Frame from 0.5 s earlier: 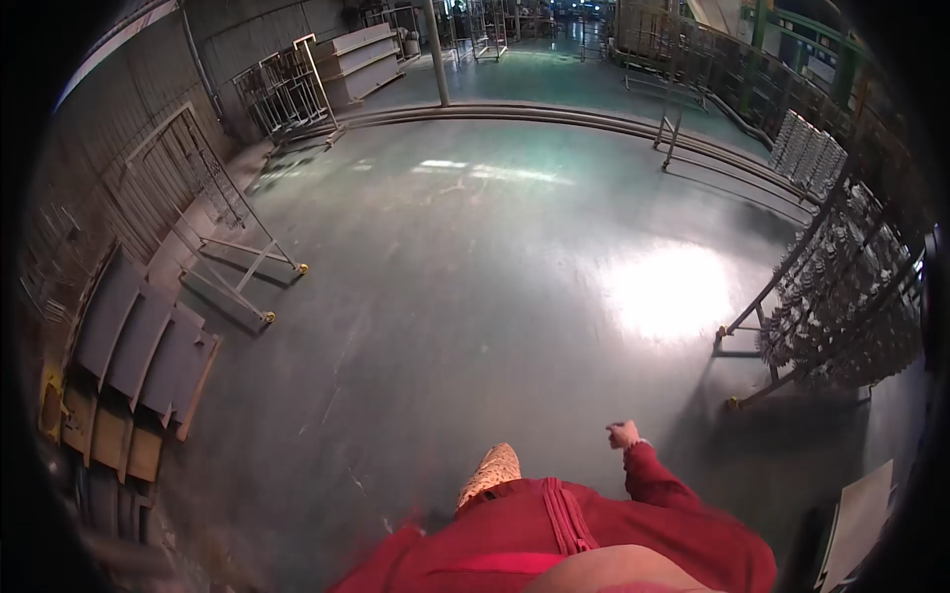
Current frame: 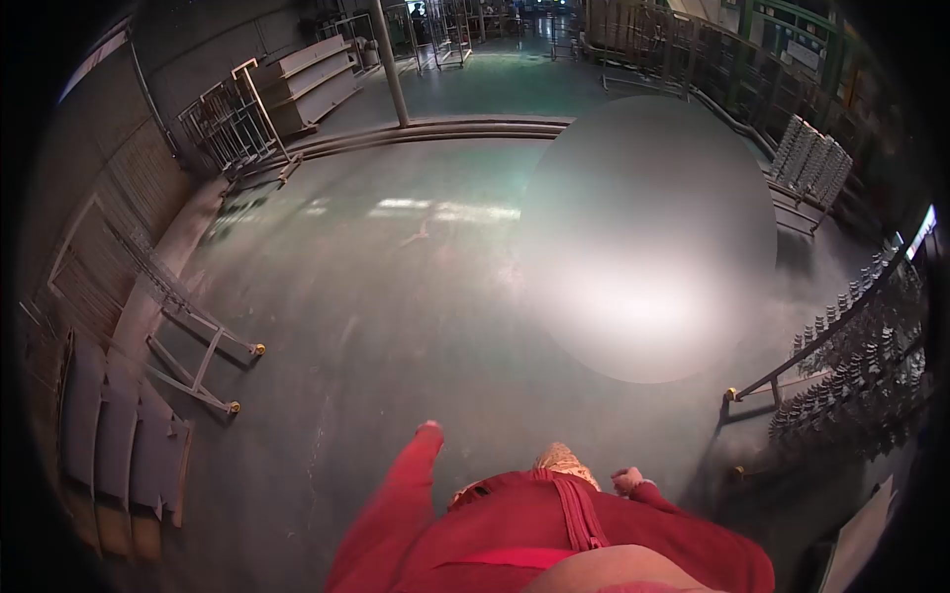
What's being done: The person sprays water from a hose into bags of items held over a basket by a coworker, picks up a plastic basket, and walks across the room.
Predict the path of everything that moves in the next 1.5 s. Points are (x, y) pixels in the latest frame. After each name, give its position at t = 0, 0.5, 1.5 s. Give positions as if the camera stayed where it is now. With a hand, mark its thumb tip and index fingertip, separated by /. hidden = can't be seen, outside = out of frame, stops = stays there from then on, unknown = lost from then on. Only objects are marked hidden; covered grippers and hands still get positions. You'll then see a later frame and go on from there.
left hand: (436, 446)/(436, 438) (480, 279)/(479, 281) (481, 134)/(483, 131)
right hand: (615, 480)/(612, 479) (614, 296)/(613, 299) (561, 147)/(562, 148)

